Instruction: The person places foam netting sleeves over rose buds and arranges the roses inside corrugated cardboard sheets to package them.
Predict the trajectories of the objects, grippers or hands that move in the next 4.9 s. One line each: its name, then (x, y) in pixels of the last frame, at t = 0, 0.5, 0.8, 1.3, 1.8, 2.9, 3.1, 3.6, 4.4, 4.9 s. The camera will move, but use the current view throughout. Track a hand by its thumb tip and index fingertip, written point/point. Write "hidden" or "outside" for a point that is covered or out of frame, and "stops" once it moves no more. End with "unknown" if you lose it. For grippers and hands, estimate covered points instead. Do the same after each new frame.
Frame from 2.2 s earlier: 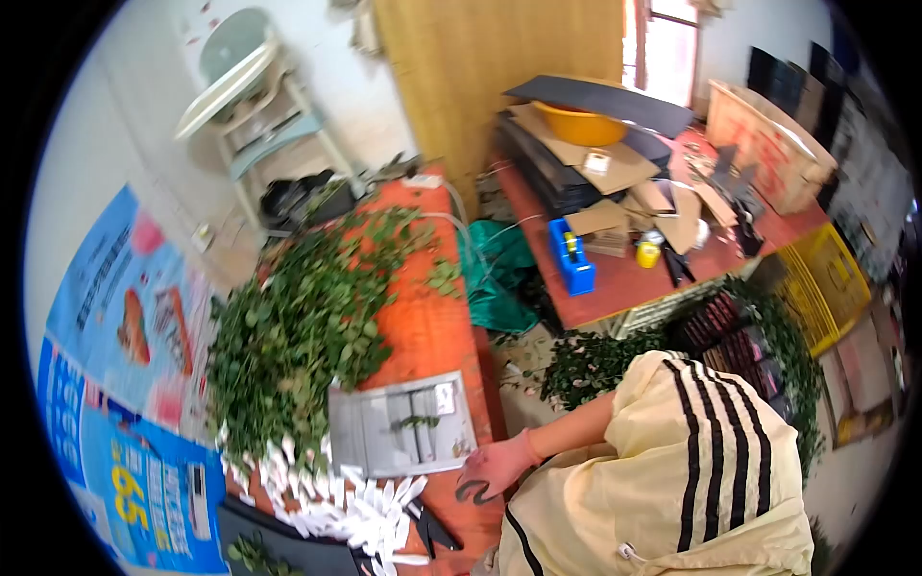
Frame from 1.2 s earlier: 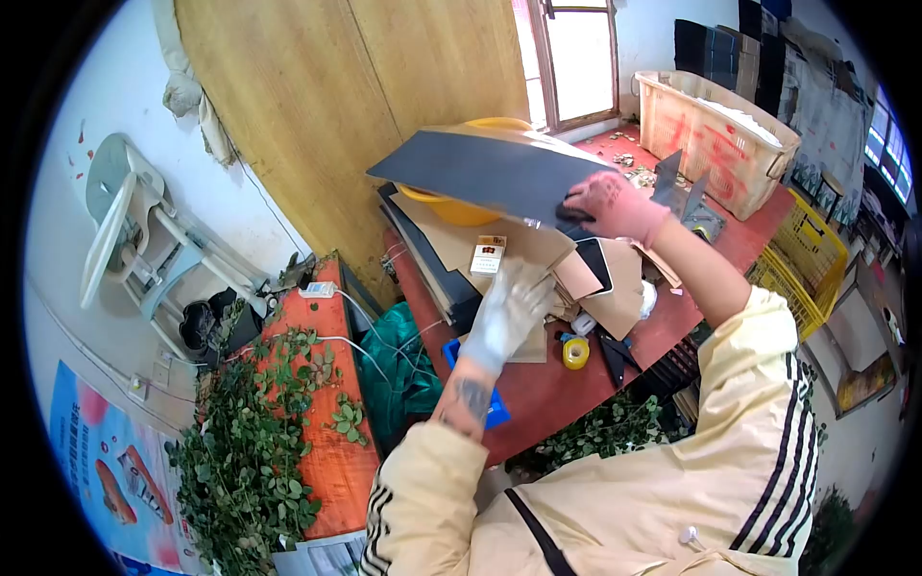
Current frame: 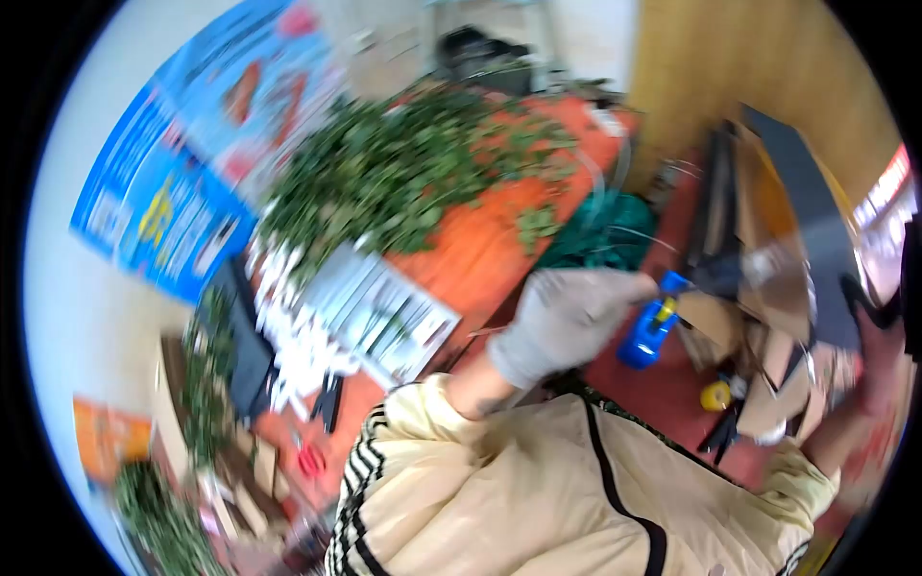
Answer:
black corrugated wrapping sheet: (811, 216) (327, 221) (309, 268) (372, 280) (360, 308) (252, 324) (252, 324) (348, 304) (381, 316) (376, 309)
small brown cardboard piece: hidden (266, 464) (266, 464) (266, 464) (266, 464) (193, 407) (228, 309) (334, 219) (361, 319) (358, 320)
left hand: (622, 311)/(641, 284) (380, 400)/(376, 380) (365, 295)/(357, 284) (385, 329)/(393, 317) (333, 330)/(349, 329) (195, 406)/(197, 391) (220, 322)/(219, 306) (343, 352)/(335, 332) (357, 361)/(358, 350) (360, 347)/(354, 330)
right hand: (849, 309)/(866, 262) (342, 95)/(306, 65) (250, 201)/(235, 194) (272, 262)/(272, 270) unknown

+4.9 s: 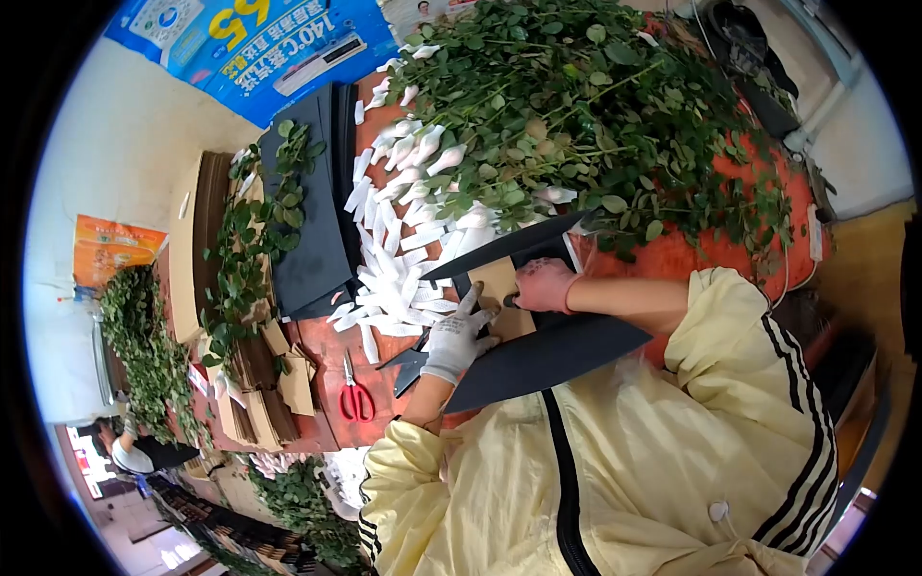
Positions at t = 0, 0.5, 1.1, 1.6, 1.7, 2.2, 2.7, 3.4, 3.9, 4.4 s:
leafy roses with netted buds: hidden hidden hidden (457, 32) (458, 35) outside hidden hidden hidden hidden
small bunch of netted roses: hidden hidden hidden hidden hidden hidden (431, 65) (446, 54) outside (487, 101)
left hand: (493, 344)/(493, 314) (482, 331)/(483, 307) (449, 176)/(430, 128) (480, 185)/(466, 135) (479, 184)/(465, 134) (479, 181)/(467, 135) (478, 181)/(467, 137) (476, 182)/(465, 138) (469, 170)/(456, 128) (427, 202)/(424, 182)
right hand: (512, 298)/(529, 287) (499, 203)/(466, 170) (546, 165)/(537, 158) (463, 43)/(453, 29) (465, 41)/(458, 31) outside (442, 68)/(423, 50) (451, 43)/(443, 37) outside (492, 120)/(476, 98)

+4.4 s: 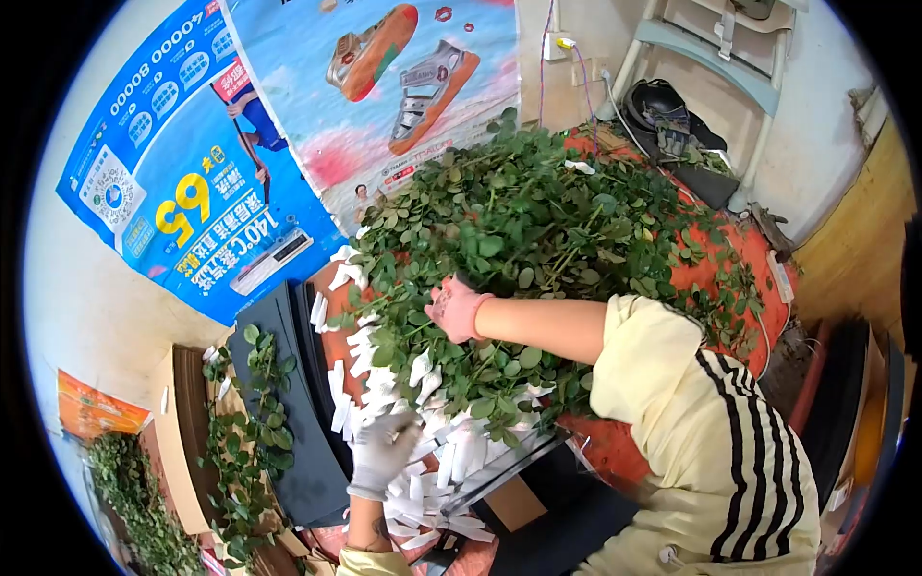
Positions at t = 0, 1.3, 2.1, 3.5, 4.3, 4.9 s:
rose with netted bud: hidden hidden hidden hidden (751, 157) (541, 268)
left hand: (417, 436)/(407, 412) (403, 423)/(403, 401) (504, 364)/(524, 361) (441, 434)/(444, 404) (409, 404)/(388, 369) (349, 374)/(362, 362)
right hand: (457, 332)/(435, 307) (386, 327)/(364, 303) (491, 323)/(489, 292) (505, 365)/(483, 328) (767, 172)/(781, 135) (573, 248)/(541, 239)

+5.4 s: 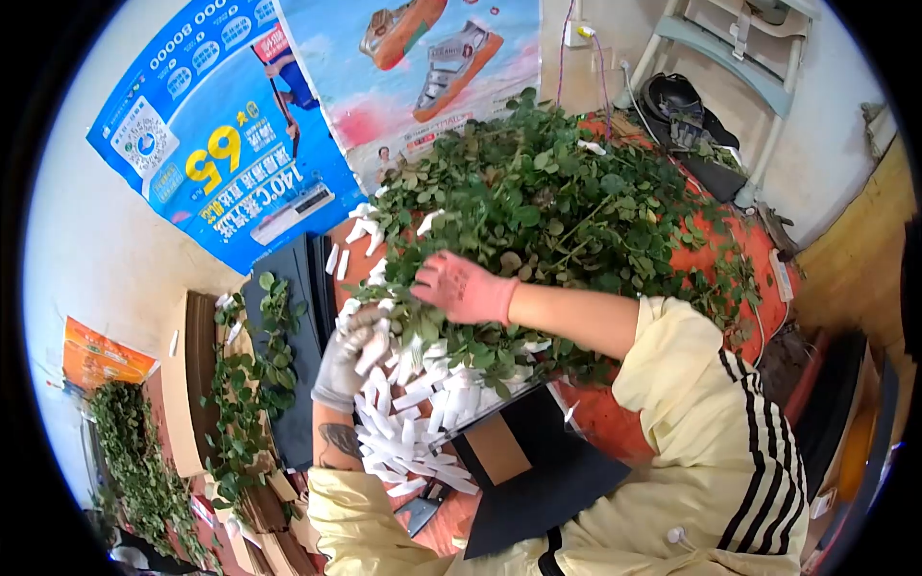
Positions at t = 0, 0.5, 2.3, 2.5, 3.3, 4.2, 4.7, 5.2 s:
black corrugated wrapping sheet: (545, 461) (545, 461) hidden (741, 447) hidden hidden hidden hidden
rose with netted bud: (425, 302) (389, 110) hidden hidden hidden hidden hidden hidden
white foam net sleeve: hidden hidden hidden hidden hidden (230, 537) (230, 537) (211, 546)
left hand: (367, 328)/(385, 313) (459, 377)/(431, 324) unknown
right hand: (445, 312)/(420, 288) (425, 68)/(397, 44) unknown

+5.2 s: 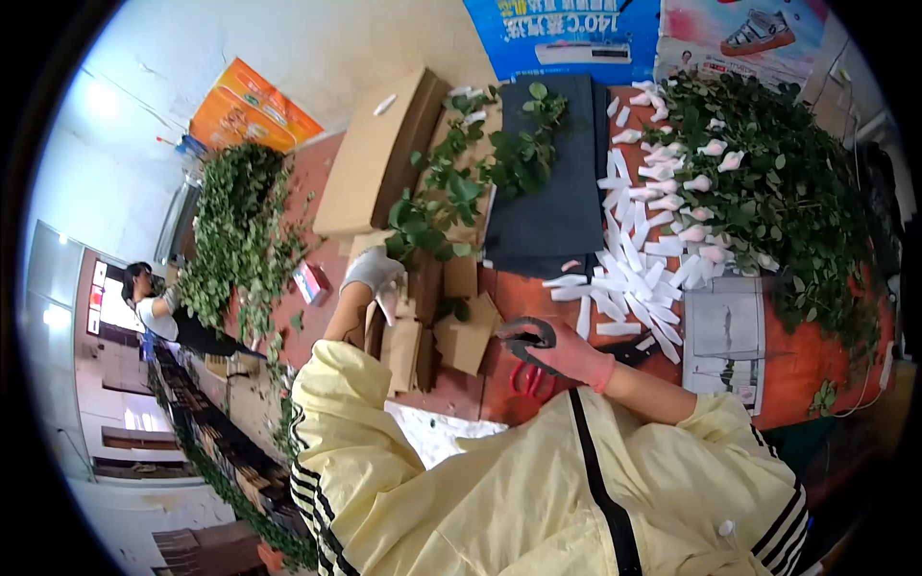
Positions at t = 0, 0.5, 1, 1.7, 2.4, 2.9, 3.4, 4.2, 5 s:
pair of pink roses: (447, 194) (446, 185) (467, 176) outside outside outside outside outside hidden
white foam net sleeve: (359, 296) (346, 278) hidden hidden hidden hidden hidden outside hidden
left hand: (392, 273)/(383, 253) (318, 273)/(373, 240) (380, 282)/(393, 222) (320, 365)/(303, 297) unknown
right hand: (513, 355)/(499, 336) (416, 254)/(392, 209) (440, 237)/(428, 200) outside unknown

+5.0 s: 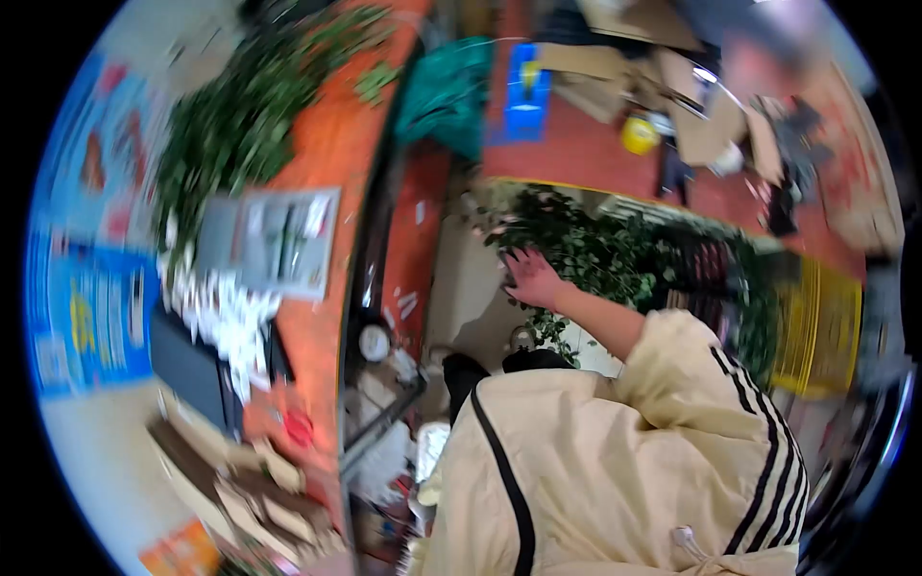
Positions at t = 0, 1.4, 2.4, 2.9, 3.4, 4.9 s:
left hand: (425, 479)/(428, 484) (392, 349)/(393, 351) (423, 309)/(422, 312) (467, 304)/(463, 302) (218, 416)/(196, 409) (237, 449)/(216, 439)
right hand: (508, 290)/(510, 255) (591, 378)/(589, 379) (603, 342)/(599, 348) (599, 245)/(598, 238) (373, 289)/(375, 281) (275, 314)/(270, 306)

